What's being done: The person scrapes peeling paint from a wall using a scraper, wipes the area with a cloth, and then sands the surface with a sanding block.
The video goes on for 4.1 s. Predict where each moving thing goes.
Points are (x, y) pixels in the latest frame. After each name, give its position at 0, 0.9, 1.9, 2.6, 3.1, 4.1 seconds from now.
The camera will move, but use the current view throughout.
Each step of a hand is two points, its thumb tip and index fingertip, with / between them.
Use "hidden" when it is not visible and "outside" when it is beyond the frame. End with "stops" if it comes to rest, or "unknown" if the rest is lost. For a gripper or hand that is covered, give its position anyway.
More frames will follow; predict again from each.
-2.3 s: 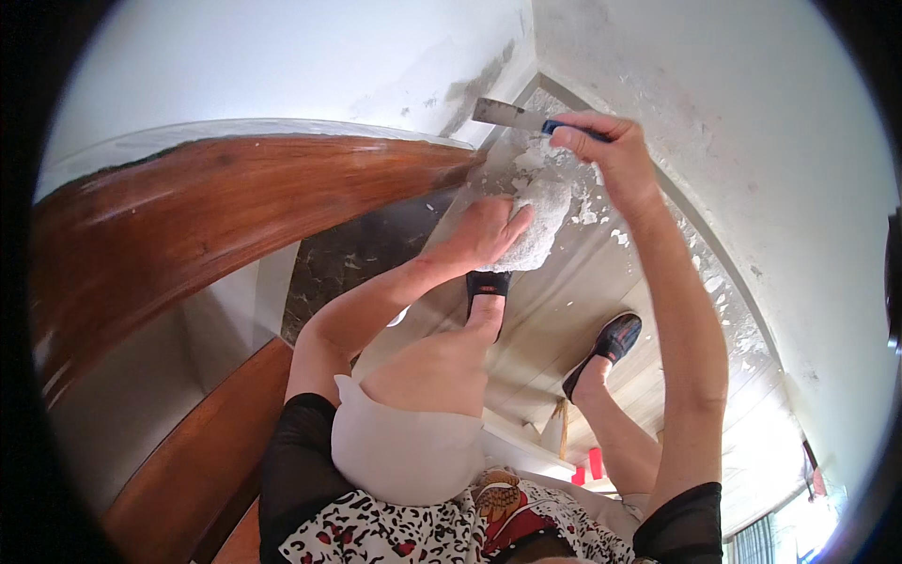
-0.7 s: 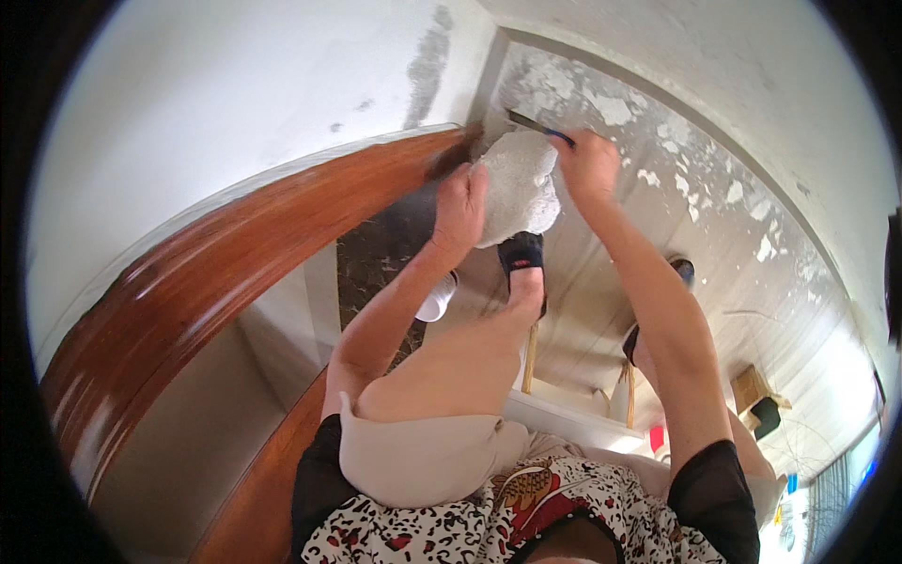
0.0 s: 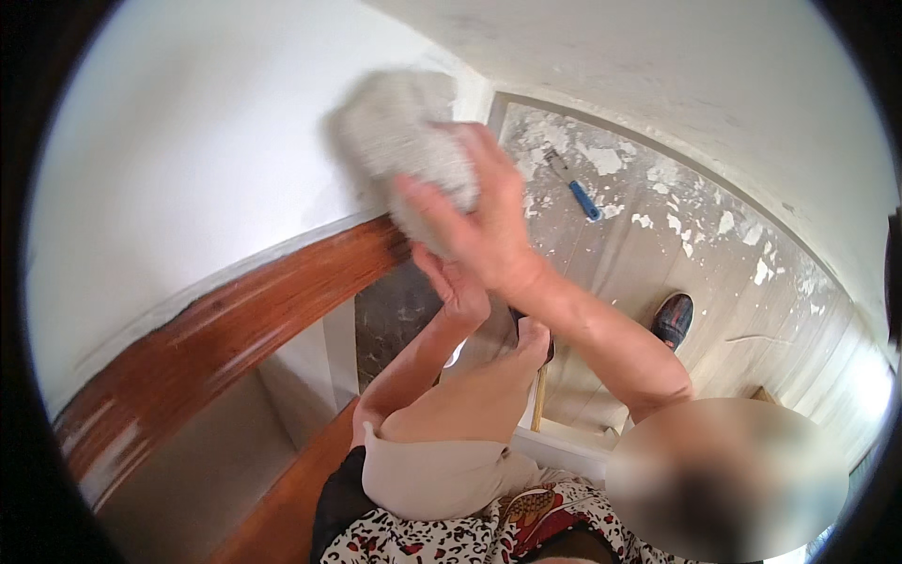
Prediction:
white cloth: (409, 148) (457, 95) (498, 201) (499, 136) (616, 140) (675, 134)
left hand: (460, 255)/(437, 219) (489, 233)/(474, 203) (487, 247)/(483, 225) (491, 252)/(494, 235) (533, 255)/(537, 235) (546, 255)/(548, 226)
right hand: (418, 179)/(434, 136) (455, 121)/(463, 56) (504, 207)/(494, 174) (511, 168)/(502, 149) (613, 147)/(605, 131) (660, 157)/(656, 148)

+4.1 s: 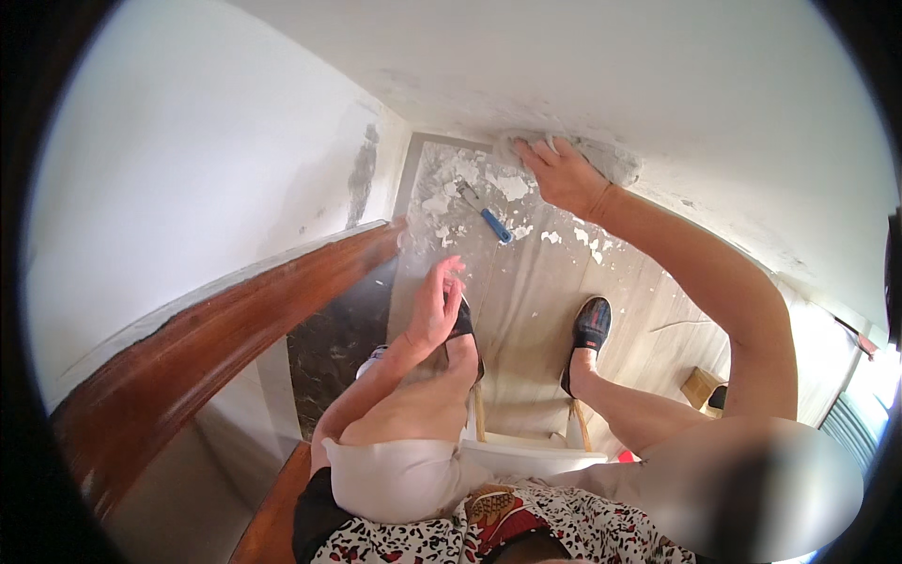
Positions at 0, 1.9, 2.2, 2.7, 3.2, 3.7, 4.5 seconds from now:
white cloth: (567, 155) (636, 207) (669, 217) (671, 221) (672, 233) (681, 245) (621, 306)
left hand: (458, 279)/(457, 252) (471, 109)/(460, 130) (542, 179)/(524, 193) (547, 210)/(537, 214) (515, 205)/(527, 190) (600, 185)/(633, 183) (572, 277)/(605, 259)
right hand: (554, 177)/(550, 170) (615, 152)/(606, 150) (657, 175)/(649, 179) (665, 184)/(656, 189) (629, 160)/(625, 163) (665, 214)/(651, 215) (654, 303)/(657, 314)

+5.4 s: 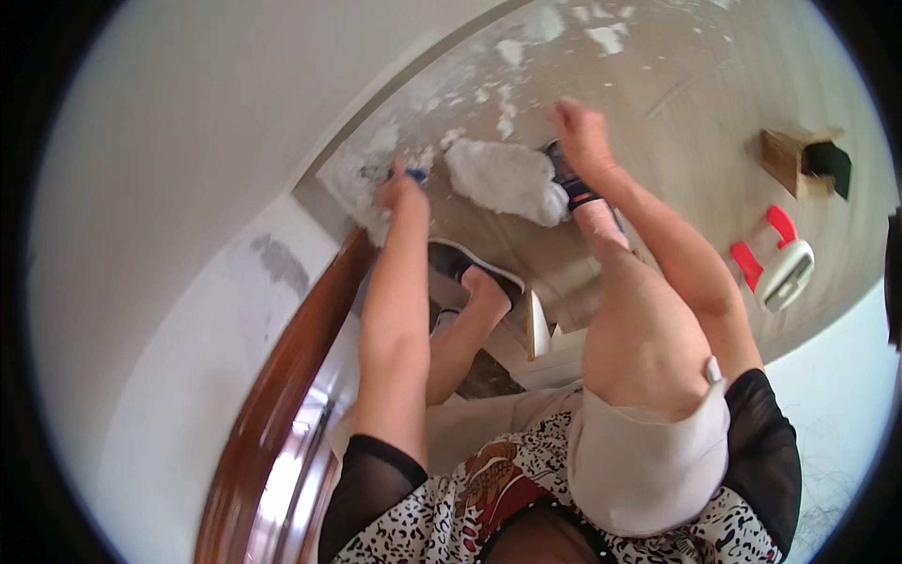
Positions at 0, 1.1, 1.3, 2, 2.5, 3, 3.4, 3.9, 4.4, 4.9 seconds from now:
blue-handled metal scraper: (400, 173) (414, 81) (409, 73) (412, 64) (418, 57) (426, 50) (419, 45) (419, 46) (458, 57) (451, 50)
left hand: (402, 158)/(401, 176) (412, 78)/(408, 79) (402, 72)/(398, 72) (401, 60)/(400, 59) (407, 56)/(407, 54) (410, 59)/(408, 59) (406, 59)/(407, 61) (355, 69)/(394, 69) (416, 94)/(426, 91) (416, 39)/(422, 47)
right hand: (558, 106)/(562, 112) (411, 91)/(418, 92) (401, 86)/(410, 87) (406, 72)/(415, 68) (425, 72)/(428, 67) (443, 64)/(440, 58) (448, 61)/(442, 57) (443, 66)/(438, 60) (471, 74)/(469, 76) (474, 63)/(474, 56)

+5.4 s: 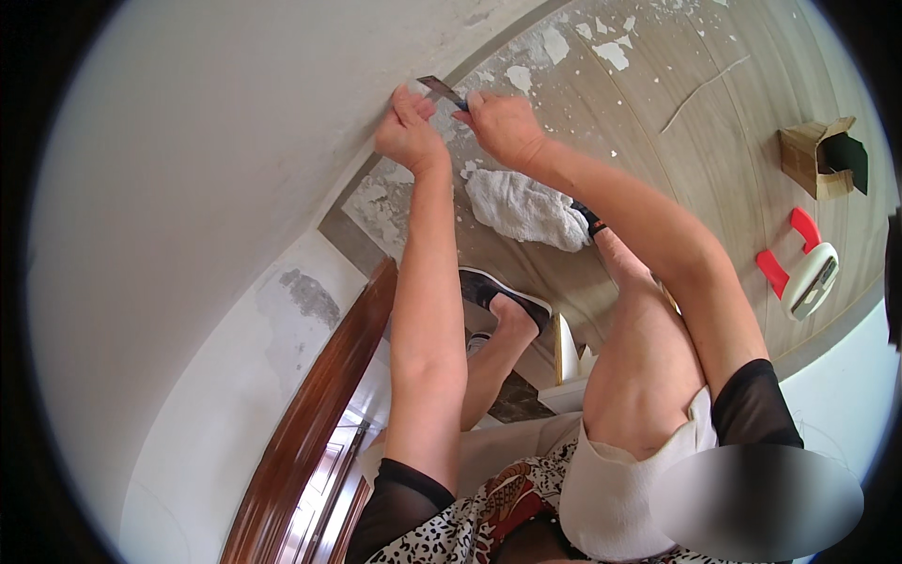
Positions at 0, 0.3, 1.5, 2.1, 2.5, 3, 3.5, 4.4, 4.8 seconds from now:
blue-handled metal scraper: (457, 99) (431, 93) (478, 68) (535, 12) outside outside (699, 73) (697, 127) (694, 153)
white cloth: (526, 209) (526, 209) (526, 209) (520, 209) (545, 181) (562, 157) (578, 119) hidden hidden
left hand: (399, 80)/(416, 87) (401, 76)/(426, 88) (395, 105)/(417, 101) (533, 224)/(534, 191) (538, 181)/(522, 158) (548, 150)/(536, 130) (528, 101)/(528, 97) (532, 123)/(547, 112) (542, 160)/(542, 136)
right hand: (465, 110)/(481, 105) (438, 106)/(456, 98) (492, 67)/(512, 68) (561, 16)/(577, 25) outside/(635, 5) outside (693, 73)/(701, 90) unknown

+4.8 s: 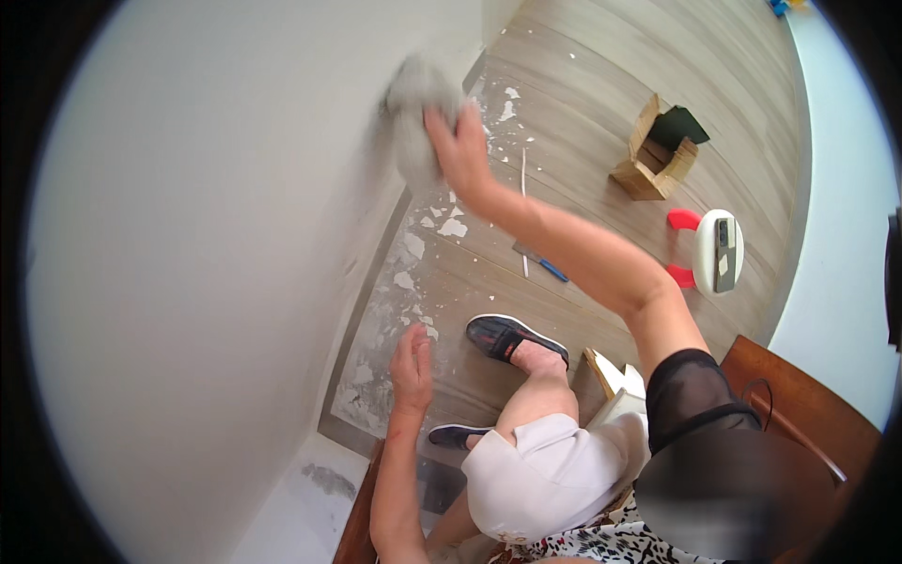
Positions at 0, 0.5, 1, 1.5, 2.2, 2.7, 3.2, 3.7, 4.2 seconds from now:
white cloth: (420, 116) (468, 109) (448, 108) (475, 59) (385, 241) (377, 245) (366, 202) (342, 326) (343, 326)
left hand: (430, 336)/(425, 319) (459, 322)/(451, 301) (462, 341)/(457, 325) (449, 350)/(441, 332) (452, 358)/(442, 337) (372, 330)/(362, 320) (382, 348)/(368, 346) (391, 369)/(378, 363) (398, 417)/(385, 404)
right hand: (425, 114)/(434, 96) (461, 109)/(474, 94) (446, 120)/(452, 99) (466, 69)/(467, 61) (397, 262)/(387, 238) (370, 245)/(383, 214) (383, 157)/(392, 125) (362, 340)/(339, 345) (352, 301)/(357, 271)

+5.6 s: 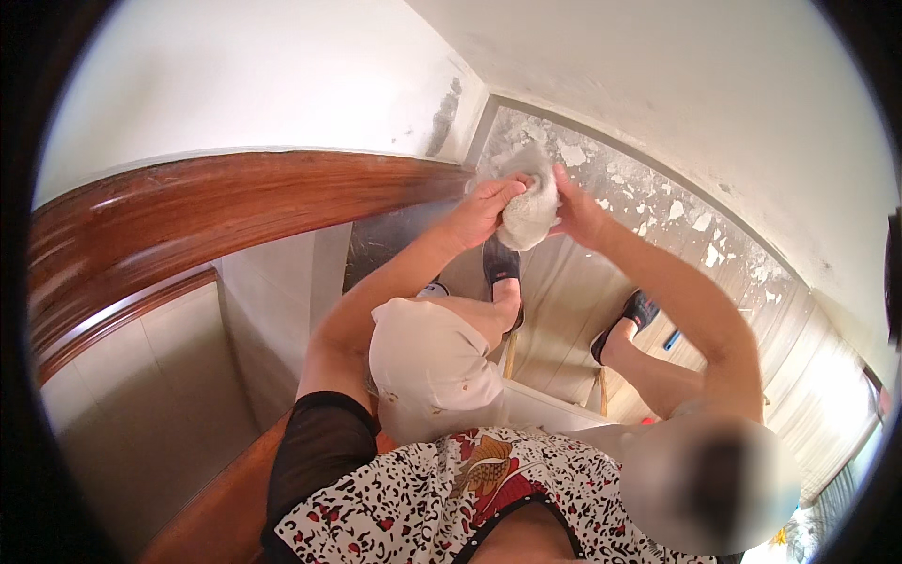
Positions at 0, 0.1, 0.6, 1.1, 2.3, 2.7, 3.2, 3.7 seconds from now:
white cloth: (527, 200) (514, 191) (384, 142) (450, 161) (366, 165) (419, 173) (436, 125) (370, 99)
left hand: (517, 186)/(532, 193) (505, 193)/(524, 198) (486, 231)/(490, 223) (495, 239)/(497, 230) (491, 217)/(489, 200) (495, 206)/(494, 188) (484, 182)/(481, 160) (499, 201)/(496, 176)
right hand: (550, 167)/(532, 176) (516, 158)/(506, 157) (375, 166)/(380, 152) (445, 136)/(463, 126) (349, 146)/(356, 127) (409, 149)/(422, 137) (433, 97)/(448, 95) (335, 105)/(348, 58)

